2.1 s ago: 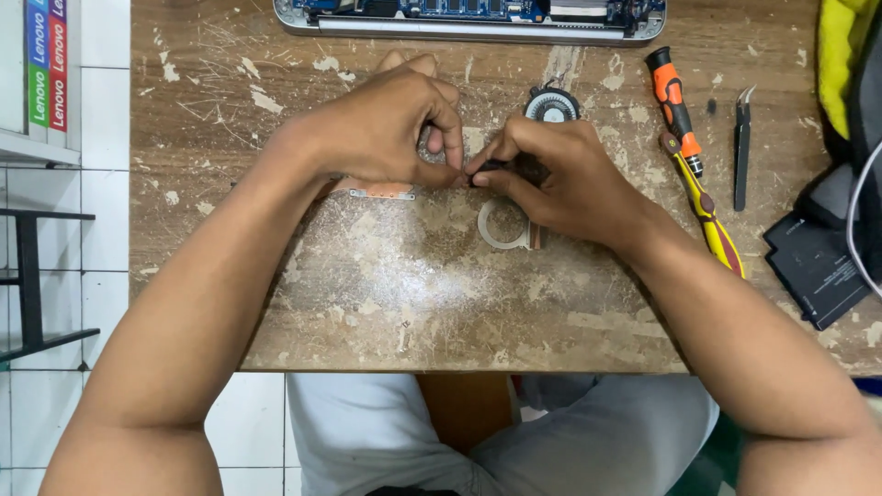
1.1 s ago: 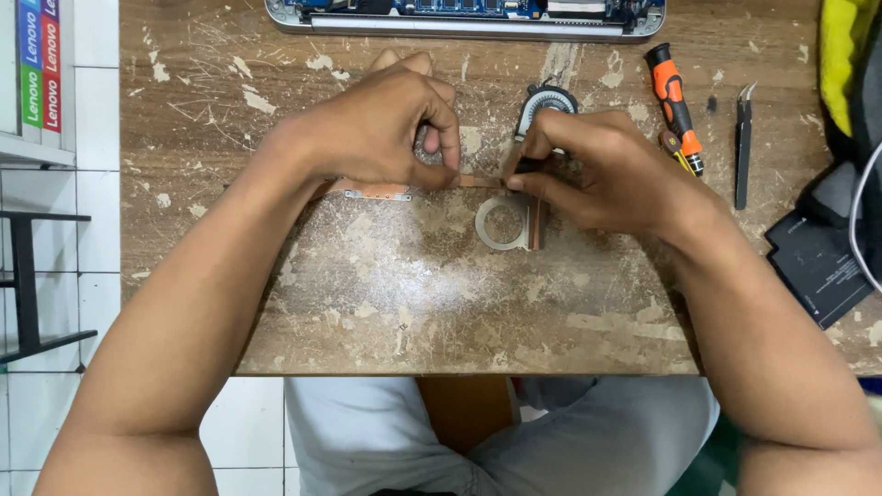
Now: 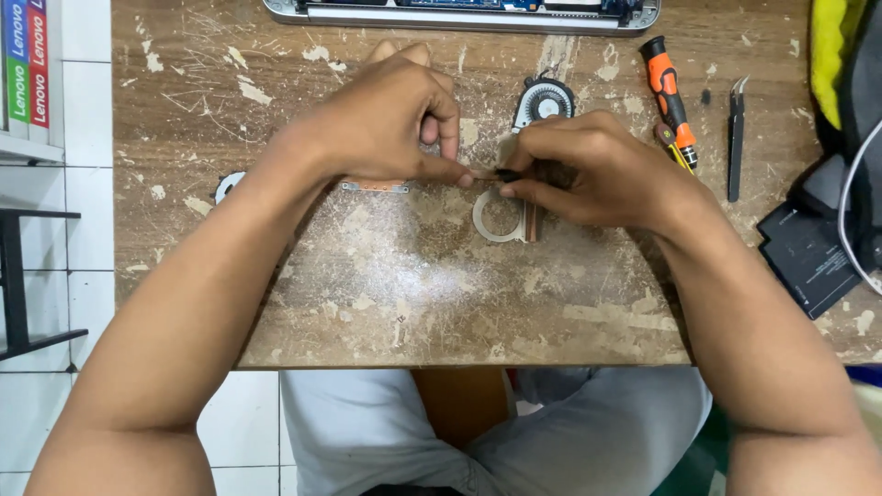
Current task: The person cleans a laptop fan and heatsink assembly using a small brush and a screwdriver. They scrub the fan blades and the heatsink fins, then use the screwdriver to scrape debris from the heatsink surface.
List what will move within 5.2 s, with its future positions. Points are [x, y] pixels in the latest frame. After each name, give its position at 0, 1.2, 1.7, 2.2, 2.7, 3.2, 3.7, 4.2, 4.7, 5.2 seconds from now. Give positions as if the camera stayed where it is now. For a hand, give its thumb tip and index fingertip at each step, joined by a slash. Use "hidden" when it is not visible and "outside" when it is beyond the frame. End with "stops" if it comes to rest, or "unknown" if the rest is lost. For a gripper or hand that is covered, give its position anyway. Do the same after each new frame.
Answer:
small black brush: [513, 175] [513, 206] [514, 196] [517, 197] [515, 183] [517, 170] [518, 170] [519, 190] [518, 181] [521, 177]
left hand: [471, 190]/[445, 169] [479, 188]/[481, 176] stops
right hand: [503, 197]/[515, 181] [505, 226]/[528, 214] [503, 212]/[533, 202] [509, 216]/[537, 206] [509, 205]/[541, 197] [505, 190]/[539, 185] [507, 194]/[537, 187] [511, 213]/[548, 201] [511, 200]/[548, 190] [514, 206]/[544, 201]

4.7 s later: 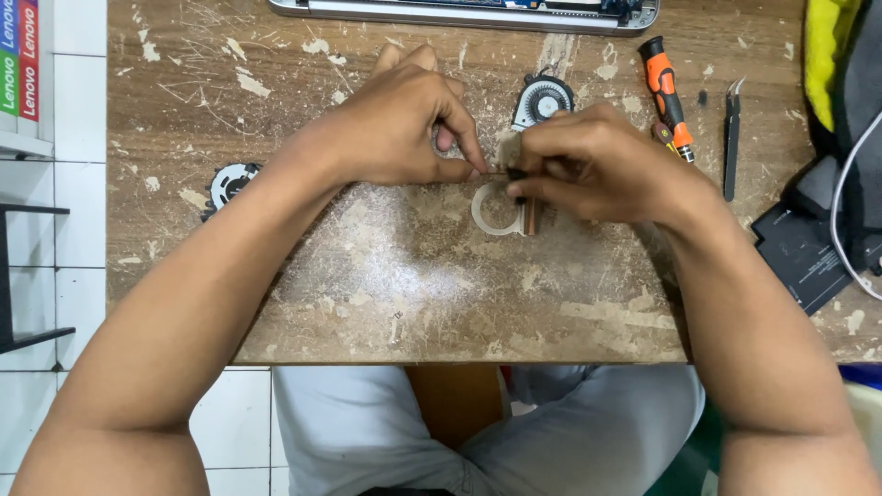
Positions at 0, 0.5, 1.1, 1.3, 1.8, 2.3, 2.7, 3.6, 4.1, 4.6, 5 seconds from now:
small black brush: [517, 176] [520, 172] [530, 149] [524, 169] [517, 194] [518, 168] [515, 157] [505, 171] [513, 161] [492, 192] [515, 200]
right hand: [509, 196]/[547, 186] [512, 201]/[543, 196] [514, 165]/[560, 161] [518, 192]/[559, 183] [513, 214]/[543, 205] [510, 188]/[553, 183] [503, 179]/[540, 176] [494, 190]/[535, 184] [496, 182]/[549, 184] [481, 205]/[525, 200] [498, 223]/[539, 214]

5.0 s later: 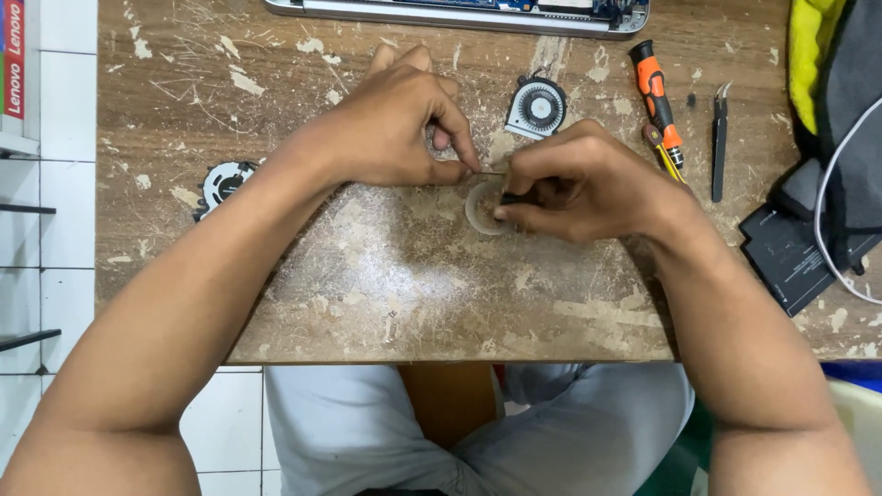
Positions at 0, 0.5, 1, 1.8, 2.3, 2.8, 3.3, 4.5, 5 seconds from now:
small black brush: [510, 200] [518, 192] [512, 195] [512, 179] [512, 181] [512, 200] [526, 176] [523, 166] [529, 160]
left hand: [475, 188]/[473, 173] [482, 208]/[466, 179] [481, 208]/[466, 181] [481, 207]/[463, 180] [481, 206]/[465, 180] [480, 206]/[464, 179] [480, 206]/[467, 177] [483, 193]/[466, 177] [482, 192]/[464, 175]
right hand: [493, 223]/[533, 214] [503, 205]/[543, 202] [504, 212]/[541, 203] [504, 200]/[537, 198] [500, 197]/[547, 190] [501, 213]/[545, 205] [512, 195]/[569, 188] [511, 191]/[562, 187] [512, 186]/[566, 178]

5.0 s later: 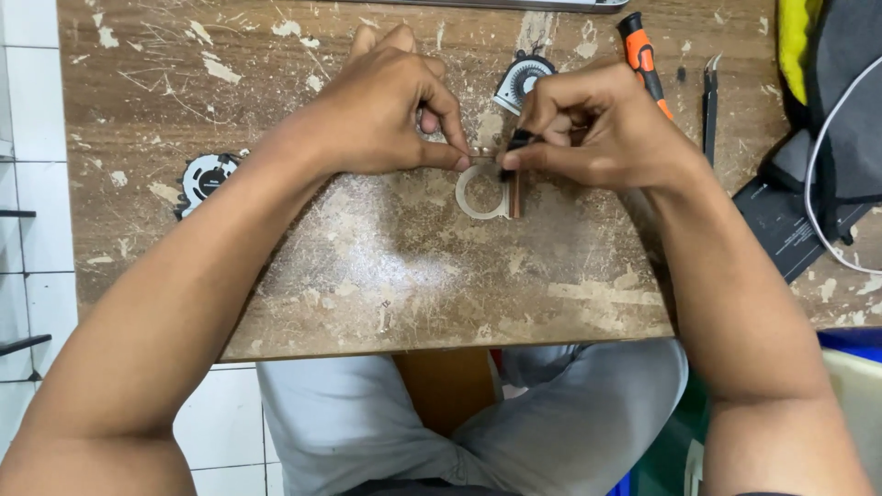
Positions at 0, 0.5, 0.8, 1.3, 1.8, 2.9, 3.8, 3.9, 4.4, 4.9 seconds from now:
small black brush: [518, 142] [514, 140] [503, 153] [519, 138] [508, 150] [477, 160] [476, 167] [468, 188] [480, 199] [491, 190]
left hand: [472, 177]/[453, 160] [472, 177]/[454, 160] [470, 176]/[456, 157] [472, 175]/[458, 158] [473, 175]/[456, 161] [455, 167]/[461, 154] stops
right hand: [502, 169]/[557, 159] [496, 162]/[540, 156] [496, 174]/[542, 169] [496, 166]/[546, 158] [497, 170]/[541, 162] [461, 174]/[514, 170] [460, 188]/[498, 182] [462, 206]/[490, 198] [473, 216]/[502, 209] [487, 210]/[513, 199]

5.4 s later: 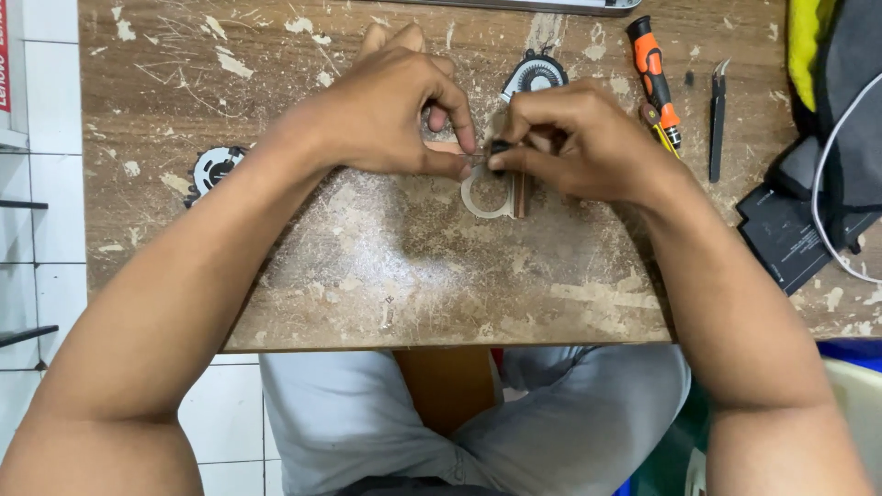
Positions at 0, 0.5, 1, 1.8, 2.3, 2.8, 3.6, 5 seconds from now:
small black brush: [499, 147] [487, 158] [483, 154] [501, 169] [505, 182] [505, 174] [520, 119] [511, 131]
left hand: [472, 182]/[466, 154] [476, 193]/[463, 155] [473, 193]/[462, 156] [475, 192]/[460, 155] [473, 193]/[458, 156] [475, 192]/[459, 156] [474, 188]/[454, 155] [456, 177]/[448, 152]
right hand: [492, 170]/[531, 164] [481, 170]/[521, 166] [478, 164]/[523, 166] [494, 182]/[534, 171] [503, 198]/[538, 185] [500, 197]/[541, 180] [504, 136]/[539, 121] [494, 147]/[517, 136]

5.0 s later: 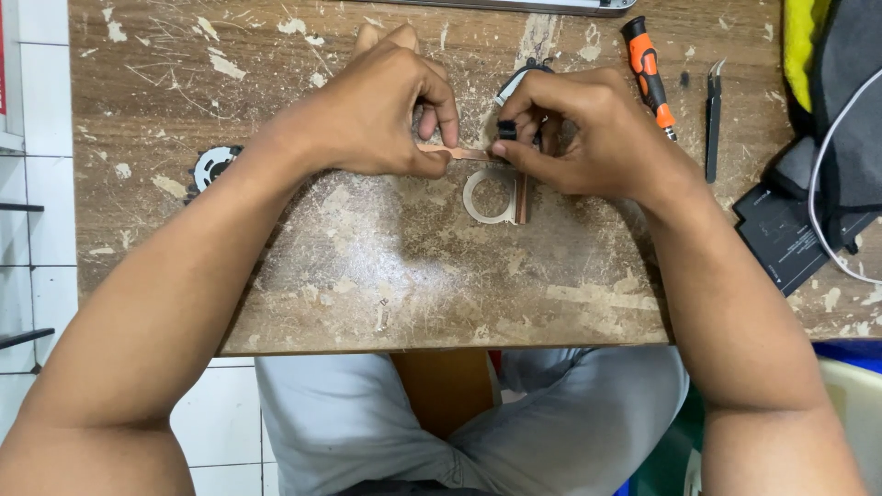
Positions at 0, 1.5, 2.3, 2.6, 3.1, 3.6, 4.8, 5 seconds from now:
small black brush: [507, 131] [498, 115] [498, 115] [488, 123] stops
left hand: [452, 178]/[444, 152] [467, 181]/[464, 154] [494, 151]/[477, 142] [485, 161]/[466, 149] [477, 164]/[446, 155] [479, 156]/[451, 151] [474, 167]/[444, 154] [472, 156]/[442, 147]
right hand: [490, 147]/[513, 135] [497, 121]/[510, 100] [490, 126]/[513, 102] [491, 114]/[505, 107] [493, 110]/[499, 106] [495, 110]/[505, 102] [502, 110]/[544, 137] [502, 107]/[540, 132]

